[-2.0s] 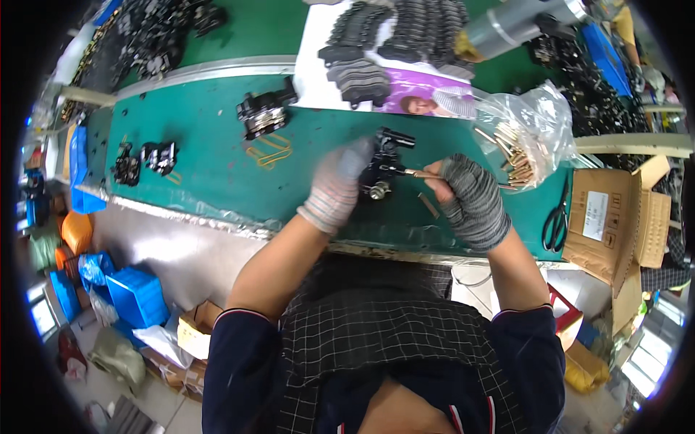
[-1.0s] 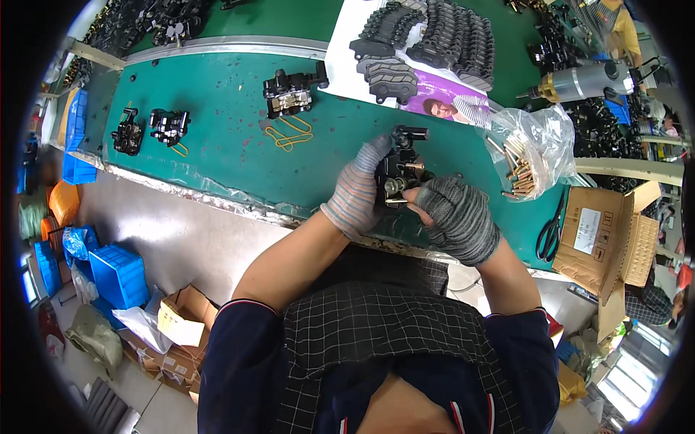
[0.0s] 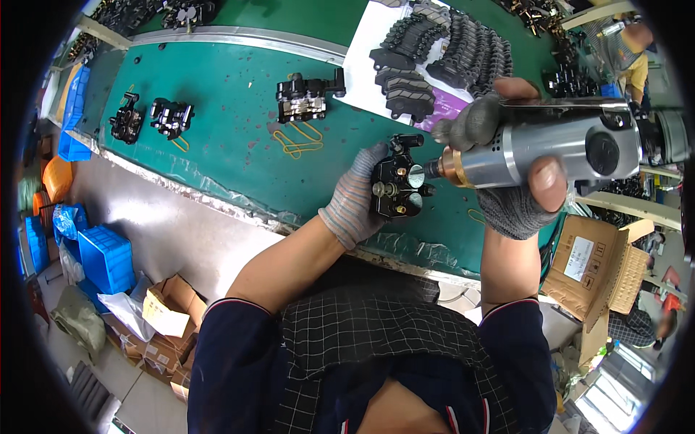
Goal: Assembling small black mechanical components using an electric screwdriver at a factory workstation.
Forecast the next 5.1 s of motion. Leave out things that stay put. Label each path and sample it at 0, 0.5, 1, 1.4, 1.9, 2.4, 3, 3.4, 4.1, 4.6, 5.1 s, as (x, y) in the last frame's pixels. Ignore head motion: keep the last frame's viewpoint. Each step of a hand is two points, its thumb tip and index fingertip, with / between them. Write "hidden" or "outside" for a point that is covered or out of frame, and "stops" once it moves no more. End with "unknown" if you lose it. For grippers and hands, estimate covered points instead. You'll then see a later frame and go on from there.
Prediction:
black brake caliper: (399, 179) (405, 200) (411, 188) (412, 184) (413, 154) hidden hidden hidden hidden hidden hidden
black brake caliper: (304, 99) (304, 99) (304, 99) (304, 99) (304, 99) (304, 99) (304, 99) (304, 99) (387, 155) (395, 139) (395, 139)
silver power screwdriver: (548, 150) (557, 199) (547, 186) (559, 235) (630, 171) (621, 127) (602, 76) stops
pair of dark brake pads: hidden hidden hidden hidden hidden hidden hidden hidden (404, 111) (413, 200) (386, 158)
brass pins: (401, 209) (406, 232) (414, 218) hidden hidden hidden hidden hidden hidden hidden hidden
left hand: (381, 139)/(409, 150) (385, 155)/(416, 168) (394, 144)/(424, 161) (395, 141)/(425, 162) (408, 111)/(429, 129) outside (346, 271)/(352, 258) (339, 128)/(348, 85) (369, 163)/(390, 139) (403, 149)/(418, 121) (360, 162)/(359, 141)
right hand: (580, 175)/(494, 68) (583, 234)/(539, 119) (579, 243)/(522, 126) (557, 317)/(549, 197) (642, 192)/(644, 158) (370, 256)/(360, 247) (357, 278)/(356, 262) (477, 211)/(478, 201) (411, 123)/(422, 104) (416, 214)/(424, 193) (405, 179)/(416, 161)

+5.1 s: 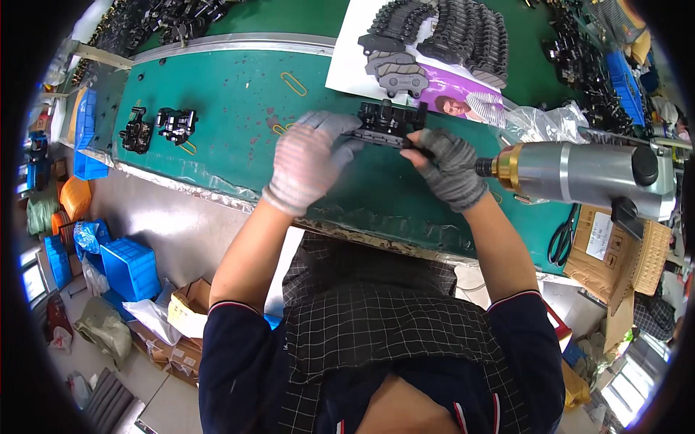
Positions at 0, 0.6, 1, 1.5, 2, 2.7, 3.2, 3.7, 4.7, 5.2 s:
black brake caliper: (388, 122) (388, 122) (400, 109) (393, 170) (414, 179) (399, 166) (411, 157) (396, 153) (417, 164) (332, 52)
silver power screwdriver: (576, 174) (576, 174) (576, 174) (576, 174) (576, 174) (576, 174) (607, 87) (517, 86) (563, 193) (621, 96)
brass pins: hidden hidden hidden hidden (428, 187) (409, 195) (418, 183) (408, 182) hidden hidden
left hand: (356, 146)/(353, 125) (351, 143)/(349, 119) (389, 118)/(406, 93) (406, 186)/(393, 147) (396, 148)/(417, 156) (378, 131)/(409, 137) (389, 119)/(419, 132) (370, 113)/(407, 123) (393, 125)/(425, 142) (304, 25)/(339, 26)
right hand: (405, 159)/(414, 140) (400, 149)/(406, 131) (401, 128)/(402, 120) (517, 177)/(520, 170) (439, 198)/(443, 187) (423, 213)/(414, 192) (621, 90)/(633, 60) (584, 97)/(474, 18) (604, 260)/(542, 147) (656, 121)/(620, 63)

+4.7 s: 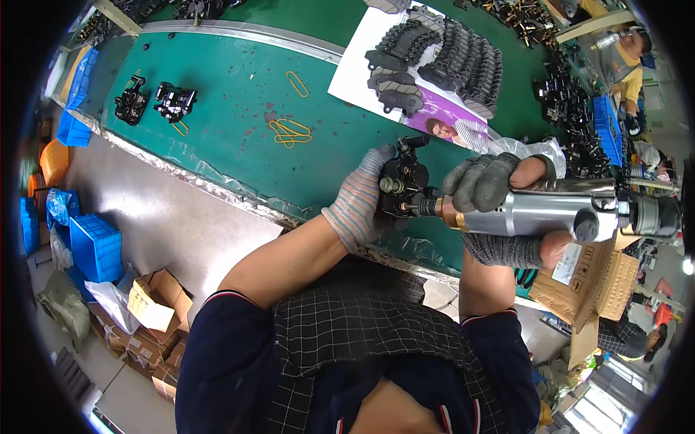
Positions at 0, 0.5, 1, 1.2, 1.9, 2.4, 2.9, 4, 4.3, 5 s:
black brake caliper: (403, 179) (342, 64) hidden hidden hidden hidden hidden hidden hidden hidden
black brake caliper: (175, 101) (175, 101) (175, 101) (178, 104) (393, 183) (384, 150) (384, 150) (384, 142) (388, 172) (394, 200)
black brake caliper: (130, 102) (130, 102) (132, 105) (153, 101) (306, 84) (280, 101) stops
silver power screwdriver: (538, 210) (600, 138) (595, 86) stops
pair of dark brake pads: hidden hidden hidden hidden hidden (431, 134) (397, 216) hidden hidden hidden
left hand: (386, 140)/(412, 160) (319, 32)/(351, 40) (138, 88)/(132, 73) (158, 109)/(158, 90) (320, 100)/(335, 72) (382, 169)/(405, 148) (376, 222)/(386, 200) (380, 152)/(389, 117) (397, 169)/(389, 155) (392, 167)/(410, 171)
right hand: (571, 272)/(522, 173) (630, 159)/(604, 108) (395, 95)/(428, 62) (203, 119)/(198, 75) (396, 164)/(411, 127) (426, 150)/(441, 134) (409, 228)/(417, 209) (489, 188)/(494, 184) (497, 193)/(502, 190) (412, 213)/(411, 195)

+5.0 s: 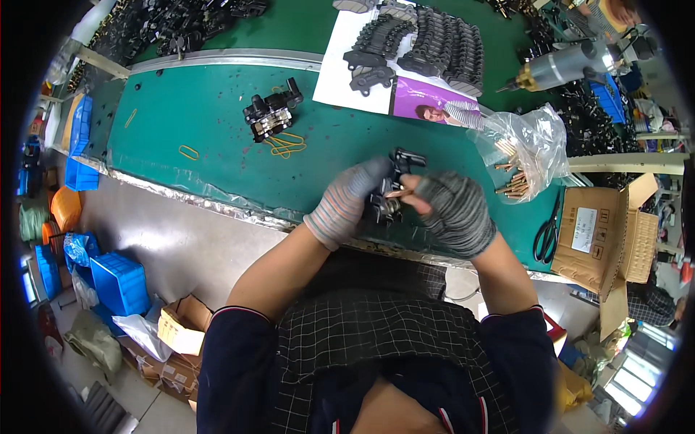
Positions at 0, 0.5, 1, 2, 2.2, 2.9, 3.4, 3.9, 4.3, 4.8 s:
black brake caliper: (391, 189) (384, 168) (383, 145) (392, 167) (397, 159) (392, 152) (303, 56) hidden hidden hidden
black brake caliper: (270, 113) (270, 113) (270, 113) (270, 113) (270, 113) (270, 113) (270, 113) (270, 113) (302, 113) (381, 133)
silver power screwdriver: (565, 65) (565, 65) (565, 65) (493, 112) (508, 111) (500, 138) (580, 62) stops
pair of dark brake pads: hidden hidden (364, 77) (364, 77) (364, 77) (364, 77) (364, 77) (376, 89) (405, 143) (413, 192)
brass pins: (397, 193) (394, 182) (390, 172) (398, 195) (402, 188) hidden hidden hidden hidden hidden
left hand: (382, 157)/(405, 159) (358, 129)/(383, 141) (362, 107)/(387, 125) (367, 122)/(406, 144) (371, 115)/(404, 134) (366, 115)/(398, 129) (281, 25)/(312, 41) (233, 43)/(243, 13) (299, 128)/(304, 97) (385, 191)/(394, 167)
right hand: (413, 200)/(409, 182) (416, 205)/(403, 186) (461, 144)/(478, 124) (491, 147)/(445, 65) (514, 140)/(473, 50) (497, 166)/(455, 80) (461, 121)/(471, 99) (396, 101)/(399, 77) (412, 157)/(417, 137) (418, 203)/(420, 182)

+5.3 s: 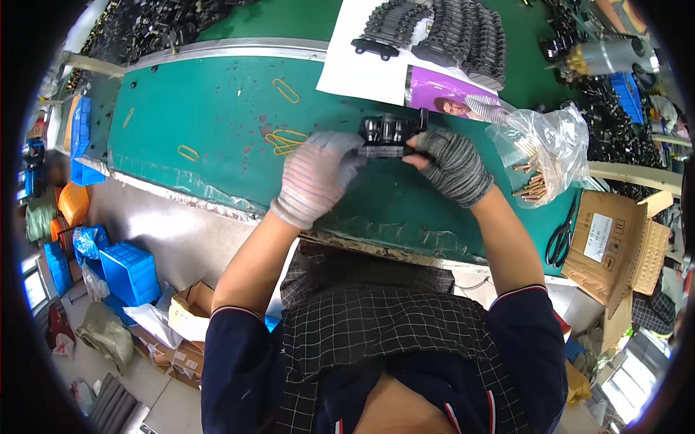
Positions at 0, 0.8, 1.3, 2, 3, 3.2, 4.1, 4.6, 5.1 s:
black brake caliper: (389, 132) (398, 188) (391, 181) (400, 178) (378, 165) (381, 168) (415, 172) stops
silver power screwdriver: (606, 56) (606, 56) (606, 56) (606, 56) (537, 98) (527, 115) (578, 164) (560, 219) (557, 208)
brass pins: hidden hidden hidden (411, 174) (386, 192) (390, 197) (421, 203) hidden hidden
left hand: (357, 164)/(357, 143) (389, 197)/(395, 157) (400, 178)/(390, 145) (381, 136)/(415, 148) (349, 126)/(391, 131) (353, 127)/(395, 137) (390, 127)/(428, 145) (385, 129)/(425, 146) (389, 133)/(423, 135)
right hand: (407, 162)/(411, 142) (517, 195)/(518, 186) (509, 168)/(509, 158) (420, 183)/(422, 173) (500, 114)/(437, 12) (457, 138)/(431, 26) (571, 211)/(550, 57) (515, 272)/(510, 102) (513, 260)/(500, 95)

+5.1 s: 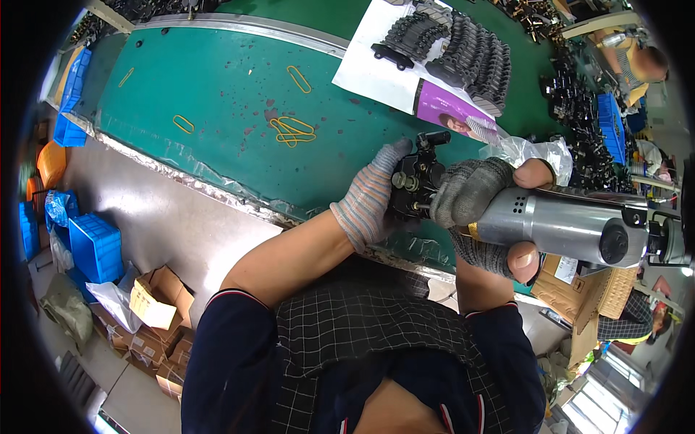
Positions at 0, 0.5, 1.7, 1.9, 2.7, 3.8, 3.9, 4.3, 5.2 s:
black brake caliper: (416, 179) (317, 115) hidden hidden outside outside outside outside hidden
silver power screwdriver: (559, 226) (599, 256) stops
clear plastic bag: (534, 155) (542, 161) (502, 193) (253, 168) hidden hidden hidden hidden hidden
stack of grey brake pads: outside outside outside outside outside (399, 19) (393, 34) (389, 121) (406, 135)
left hand: (405, 140)/(431, 148) (317, 62)/(344, 80) (487, 285)/(502, 245) (294, 278)/(308, 267) (314, 191)/(335, 170) (395, 0)/(414, 2) (382, 14)/(412, 16) (364, 97)/(400, 100) (389, 150)/(407, 114)
right hand: (529, 262)/(528, 127) (531, 132)/(556, 101) (510, 283)/(530, 271) (414, 274)/(415, 260) (476, 118)/(489, 96) (408, 24)/(405, 22) (400, 45)/(399, 42) (416, 120)/(423, 112) (447, 157)/(462, 137)

